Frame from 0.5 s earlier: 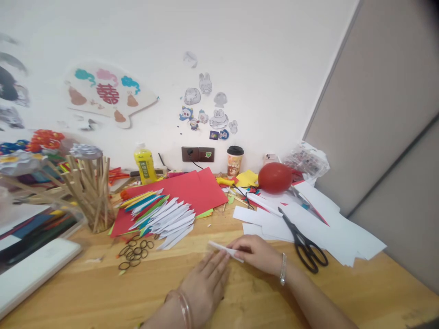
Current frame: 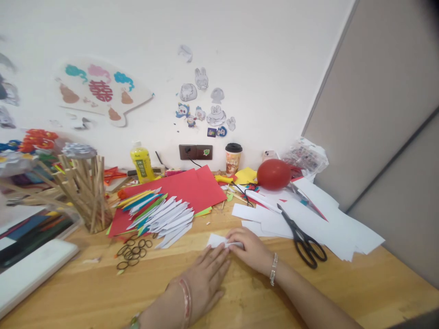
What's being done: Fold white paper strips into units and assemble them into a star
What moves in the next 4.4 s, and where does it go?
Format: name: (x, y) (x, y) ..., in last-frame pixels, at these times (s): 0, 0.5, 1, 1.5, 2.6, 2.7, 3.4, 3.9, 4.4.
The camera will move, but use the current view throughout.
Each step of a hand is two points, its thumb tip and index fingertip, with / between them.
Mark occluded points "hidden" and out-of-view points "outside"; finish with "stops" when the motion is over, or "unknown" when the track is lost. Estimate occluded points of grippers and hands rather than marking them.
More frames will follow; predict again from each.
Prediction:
white paper strip: (224, 243) (226, 249) (224, 251) stops
left hand: (217, 285)/(233, 262) (226, 327)/(231, 264) (225, 307)/(229, 262) (227, 306)/(221, 264) (229, 306)/(222, 262) (228, 305)/(222, 262) (232, 303)/(222, 261) (228, 303)/(221, 260) (225, 303)/(220, 262)
right hand: (233, 247)/(228, 249) (236, 250)/(225, 247) (231, 248)/(231, 249) (231, 245)/(231, 248) (227, 251)/(228, 248) stops

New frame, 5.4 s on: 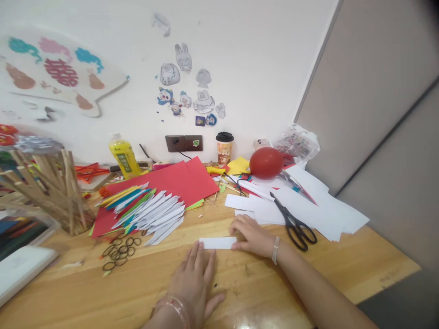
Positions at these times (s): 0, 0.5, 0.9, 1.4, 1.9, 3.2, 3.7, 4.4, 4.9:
white paper strip: (218, 243) (219, 243) (210, 242) (210, 246) (212, 248) (212, 241) (206, 256) (210, 243) (209, 241)
left hand: (221, 293)/(214, 253) (212, 279)/(205, 249) (201, 248)/(201, 234) (200, 246)/(200, 243) (206, 247)/(204, 263) (205, 247)/(209, 237) (205, 251)/(206, 256) (204, 262)/(210, 261) (207, 252)/(208, 260)
right hand: (232, 248)/(233, 236) (229, 248)/(229, 233) (216, 256)/(218, 242) (218, 248)/(221, 246) (219, 241)/(225, 247) (219, 232)/(214, 237) (213, 261)/(213, 267) (218, 254)/(218, 258) (215, 252)/(216, 253)

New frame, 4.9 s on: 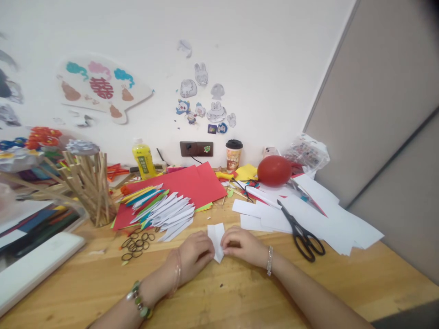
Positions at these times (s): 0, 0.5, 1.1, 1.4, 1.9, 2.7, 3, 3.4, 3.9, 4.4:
white paper strip: (217, 242) (219, 247) (218, 242) (218, 243) (218, 243) (221, 236) (220, 245) (220, 253) stops
left hand: (215, 253)/(215, 260) (216, 260)/(216, 264) (216, 254)/(215, 258) (218, 253)/(214, 256) (217, 254)/(215, 257) (202, 243)/(212, 241) (209, 263)/(216, 270) (206, 257)/(218, 257) (213, 264)/(216, 269) (215, 263)/(216, 268)
right hand: (222, 253)/(223, 255) (225, 258)/(226, 259) (222, 255)/(224, 254) (223, 253)/(225, 252) (228, 251)/(225, 249) (234, 244)/(231, 234) (235, 235)/(230, 227) (234, 235)/(227, 237) (227, 264)/(226, 268) (224, 265)/(227, 263)

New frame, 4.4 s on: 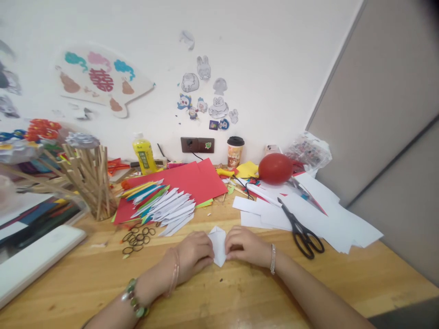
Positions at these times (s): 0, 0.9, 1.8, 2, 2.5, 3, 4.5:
white paper strip: (218, 246) (218, 243) (217, 244) (219, 241) (219, 238) (219, 236) (217, 234)
left hand: (215, 259)/(216, 263) (216, 252)/(212, 253) (207, 244)/(201, 237) (207, 241)/(213, 230) (209, 243)/(206, 251) (209, 240)/(209, 247) (205, 243)/(206, 246)
right hand: (224, 261)/(227, 259) (222, 255)/(224, 248) (221, 263)/(222, 242) (227, 260)/(225, 242) (229, 246)/(229, 244) (232, 239)/(232, 244) (225, 237)/(232, 237)

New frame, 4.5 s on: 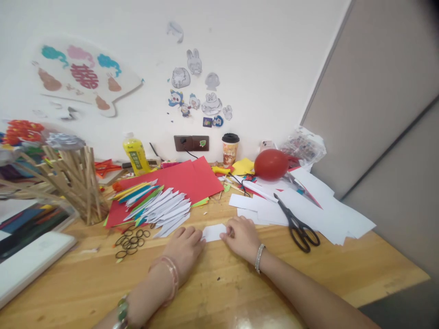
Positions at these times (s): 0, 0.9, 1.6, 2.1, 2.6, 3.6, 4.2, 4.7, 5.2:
white paper strip: (214, 233) (208, 247) (215, 235) (214, 234) (214, 233) (215, 232) (214, 233) (213, 236) (214, 237)
left hand: (202, 242)/(203, 246) (204, 248)/(206, 232) (204, 243)/(204, 247) (207, 239)/(208, 243) (205, 238)/(205, 244) (205, 241)/(208, 240) (204, 241)/(210, 240) (204, 237)/(206, 243) (210, 239)/(210, 245)
right hand: (223, 235)/(229, 235) (219, 264)/(212, 265) (225, 235)/(225, 237) (224, 232)/(222, 236) (224, 235)/(226, 237) (223, 232)/(227, 232) (220, 237)/(221, 236) (222, 231)/(225, 233) (216, 240)/(218, 240)

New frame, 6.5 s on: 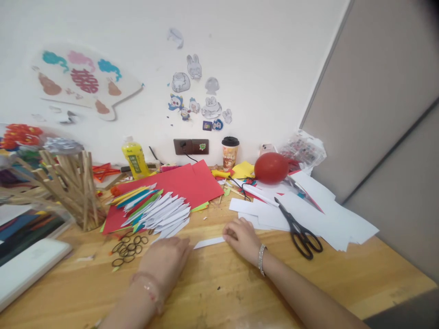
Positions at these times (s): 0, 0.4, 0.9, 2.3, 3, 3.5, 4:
white paper strip: hidden hidden (244, 208) (214, 248) (217, 242) stops
left hand: (190, 246)/(189, 251) (197, 250)/(199, 254) (170, 219)/(168, 216) unknown
right hand: (226, 237)/(226, 237) (217, 248)/(220, 245) (247, 216)/(246, 213) (223, 251)/(222, 255) (221, 244)/(219, 241) (223, 248)/(220, 240) (223, 249)/(221, 242)

